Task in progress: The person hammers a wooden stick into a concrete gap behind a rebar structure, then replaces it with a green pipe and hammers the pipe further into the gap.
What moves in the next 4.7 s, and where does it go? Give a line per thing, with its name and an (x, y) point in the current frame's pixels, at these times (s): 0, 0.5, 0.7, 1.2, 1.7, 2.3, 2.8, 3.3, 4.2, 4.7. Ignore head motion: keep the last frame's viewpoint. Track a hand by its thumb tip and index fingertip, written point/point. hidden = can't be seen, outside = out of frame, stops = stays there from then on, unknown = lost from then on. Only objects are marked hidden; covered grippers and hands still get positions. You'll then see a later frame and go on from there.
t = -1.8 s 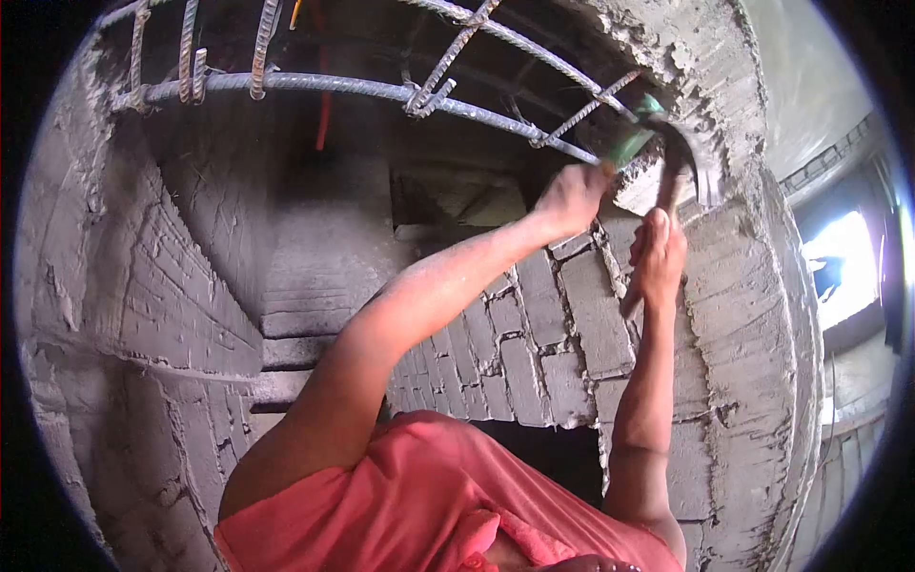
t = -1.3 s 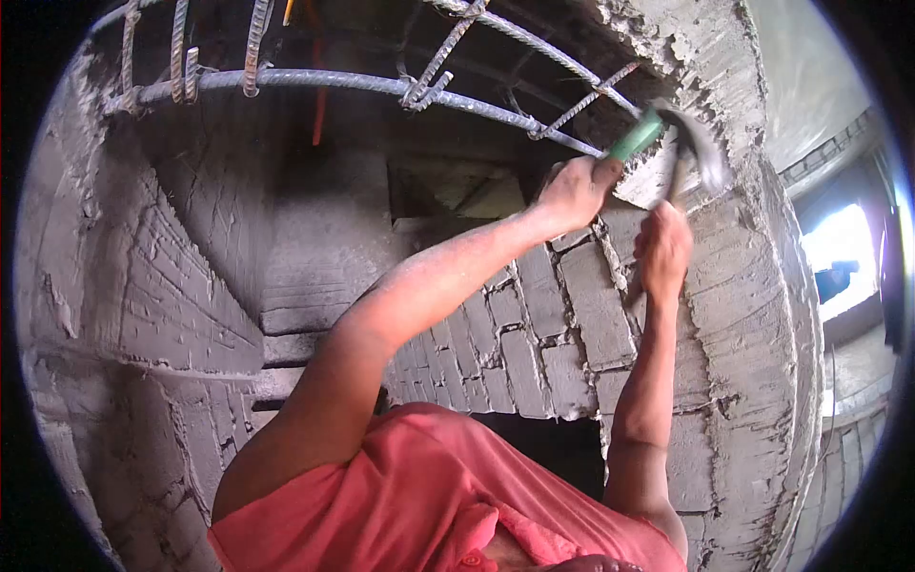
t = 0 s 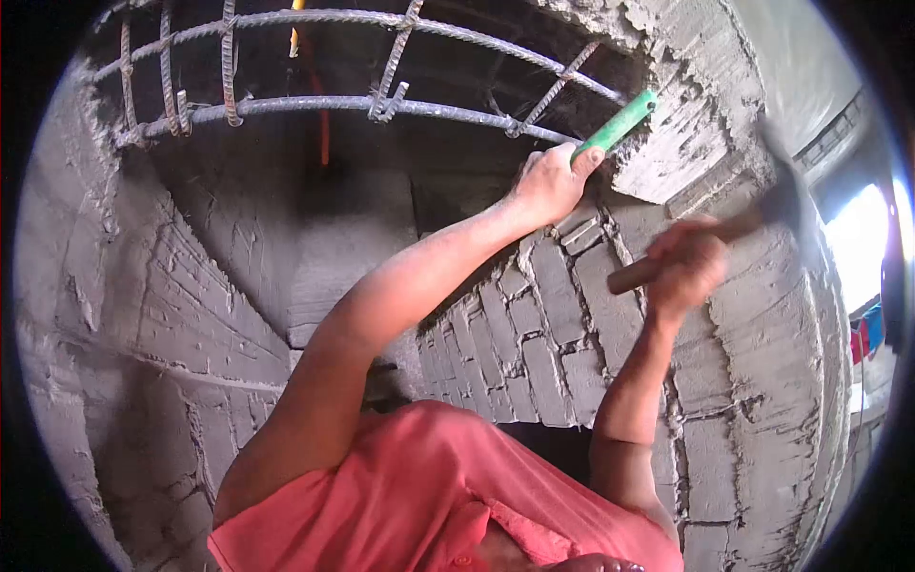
claw hammer with wooden handle: (733, 229) (698, 225) (765, 379) (804, 409) (796, 407) (718, 234) (716, 247) (681, 217) (755, 326) (823, 413)
left hand: (600, 147)/(578, 159) (596, 140)/(563, 156) (596, 133)/(566, 155) (600, 132)/(562, 158) (610, 150)/(571, 167) (597, 143)/(562, 154) (598, 145)/(561, 157) (588, 152)/(553, 164) (581, 149)/(554, 162) (580, 149)/(555, 157)
right hand: (717, 239)/(686, 232) (684, 242)/(651, 225) (753, 417)/(777, 327) (782, 450)/(816, 380) (786, 450)/(813, 399) (698, 237)/(675, 238) (696, 248)/(667, 250) (654, 224)/(634, 236) (741, 295)/(717, 267) (829, 406)/(824, 369)

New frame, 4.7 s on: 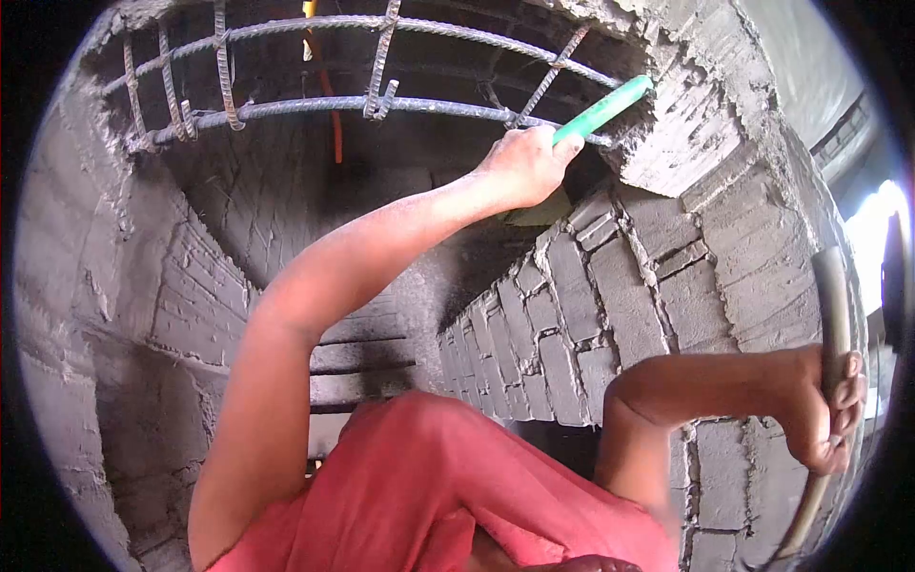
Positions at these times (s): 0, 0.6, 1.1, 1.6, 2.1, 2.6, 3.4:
claw hammer with wooden handle: (835, 422) (799, 379) (659, 269) (765, 338) (753, 303) (746, 270) (617, 359)
green pipe with nail: (589, 120) (582, 121) (591, 140) (598, 140) (576, 122) (571, 124) (591, 126)
left hand: (577, 138)/(554, 147) (576, 133)/(547, 146) (585, 164)/(558, 174) (594, 171)/(564, 179) (565, 143)/(532, 156) (569, 143)/(526, 156) (572, 151)/(557, 185)
right hand: (842, 414)/(838, 373) (793, 314)/(771, 288) (615, 254)/(621, 261) (765, 350)/(762, 292) (729, 257)/(707, 239) (719, 250)/(709, 239) (570, 336)/(578, 329)

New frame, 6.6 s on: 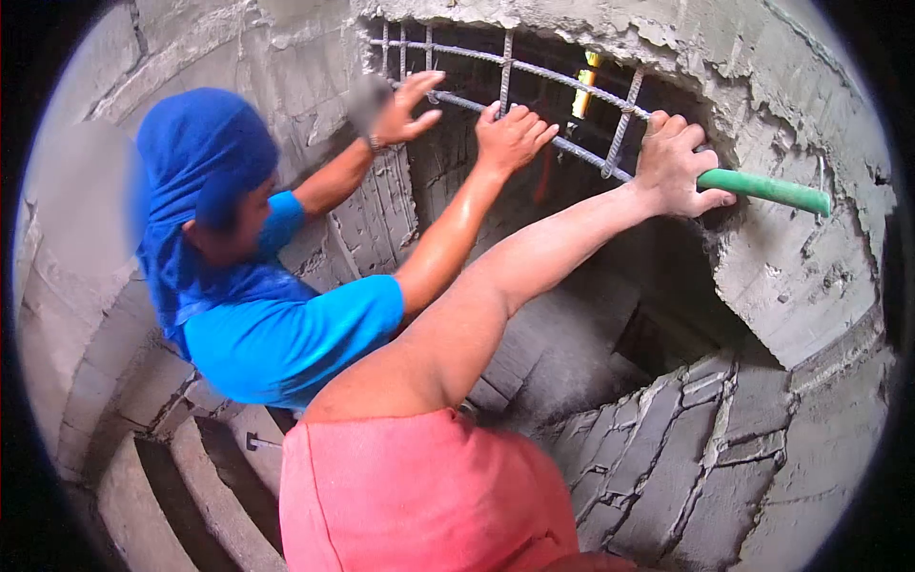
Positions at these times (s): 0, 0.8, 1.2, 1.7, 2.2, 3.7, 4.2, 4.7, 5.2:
claw hammer with wooden handle: hidden outside outside (573, 475) (471, 404) (439, 144) (448, 109) (417, 164) (424, 126)
green pipe with nail: hidden (741, 180) (739, 189) (717, 188) (451, 152) (405, 47) stops

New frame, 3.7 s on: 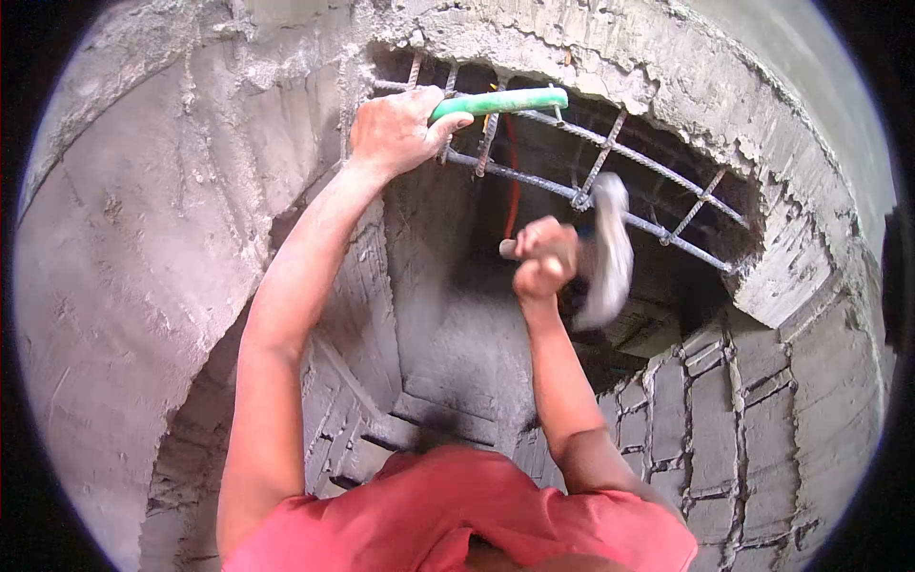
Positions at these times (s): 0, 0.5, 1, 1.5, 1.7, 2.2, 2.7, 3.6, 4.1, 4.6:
claw hammer with wooden handle: (579, 257) (562, 204) (623, 308) (602, 252) (627, 276) (621, 337) (580, 248) (630, 325) (610, 225) (635, 292)
green pipe with nail: (479, 104) (477, 103) (478, 102) (480, 102) (480, 103) (480, 104) (491, 146) (532, 138) stops
left hand: (468, 118)/(437, 103) (466, 115)/(436, 103) (470, 115)/(441, 102) (470, 115)/(440, 103) (470, 115)/(436, 107) (470, 115)/(439, 104) (481, 153)/(444, 149) (522, 156)/(489, 152) (523, 156)/(486, 151) (524, 152)/(482, 149)
right hand: (554, 255)/(540, 237) (545, 215)/(527, 213) (612, 285)/(571, 255) (581, 268)/(559, 245) (602, 287)/(575, 245) (604, 286)/(576, 249) (567, 258)/(548, 254) (632, 346)/(599, 305) (616, 236)/(572, 229) (629, 291)/(595, 248)

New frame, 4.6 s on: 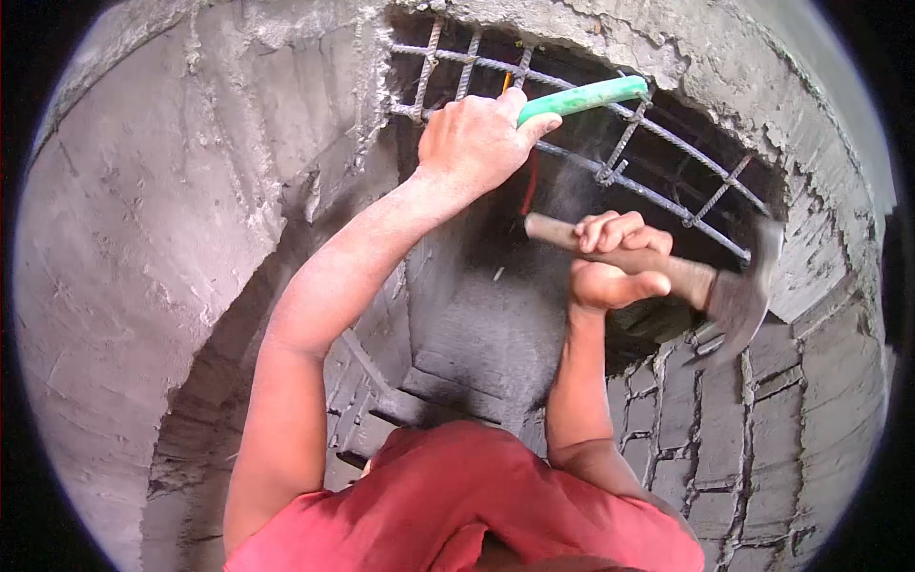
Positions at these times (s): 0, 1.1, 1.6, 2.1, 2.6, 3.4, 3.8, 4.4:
claw hammer with wooden handle: (665, 272) (674, 273) (644, 251) (674, 321) (647, 337) (635, 240) (634, 254) (600, 148)
green pipe with nail: (558, 103) (533, 108) (507, 92) (507, 117) (516, 119) (504, 104) (505, 100) (509, 98)
left hand: (553, 118)/(508, 115) (524, 137)/(512, 146) (496, 114)/(480, 131) (498, 135)/(485, 146) (507, 137)/(493, 148) (497, 125)/(486, 144) (499, 121)/(490, 141) (501, 116)/(490, 138)
right hand: (660, 270)/(624, 223) (679, 306)/(648, 253) (613, 258)/(590, 208) (662, 388)/(626, 261) (626, 433)/(607, 270) (611, 224)/(569, 214) (588, 217)/(562, 202) (582, 161)/(574, 189)

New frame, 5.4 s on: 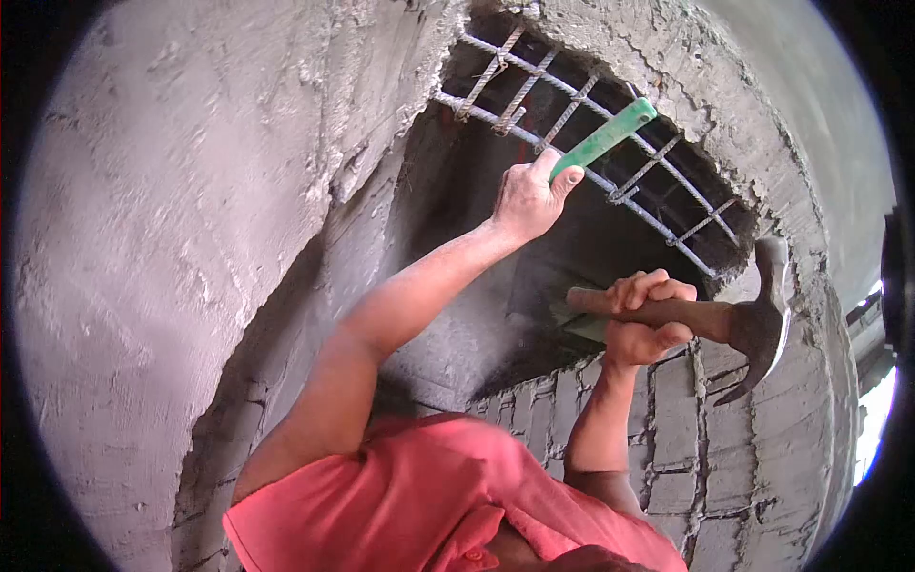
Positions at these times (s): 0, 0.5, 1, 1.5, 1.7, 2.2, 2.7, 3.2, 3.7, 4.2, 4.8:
claw hammer with wooden handle: (693, 316) (701, 311) (659, 176) (694, 244) (649, 183) (682, 330) (686, 307) (665, 305) (609, 147) (610, 322) (572, 344)
green pipe with nail: (590, 147) (590, 136) (583, 132) (580, 128) (581, 131) (553, 135) (559, 119) (558, 117) (543, 119) (533, 155) (529, 139)
left hand: (582, 171)/(557, 170) (581, 158)/(561, 158) (577, 149)/(555, 158) (572, 148)/(549, 160) (571, 153)/(550, 163) (544, 157)/(522, 158) (552, 134)/(523, 136) (548, 129)/(519, 137) (544, 128)/(519, 132) (521, 168)/(498, 162) (529, 143)/(518, 168)
right hand: (690, 339)/(657, 288) (695, 333)/(667, 281) (653, 188)/(627, 195) (676, 250)/(638, 236) (647, 201)/(625, 214) (658, 349)/(638, 289) (660, 315)/(639, 258) (638, 245)/(606, 236) (597, 168)/(589, 193) (588, 305)/(579, 283) (552, 360)/(550, 359)

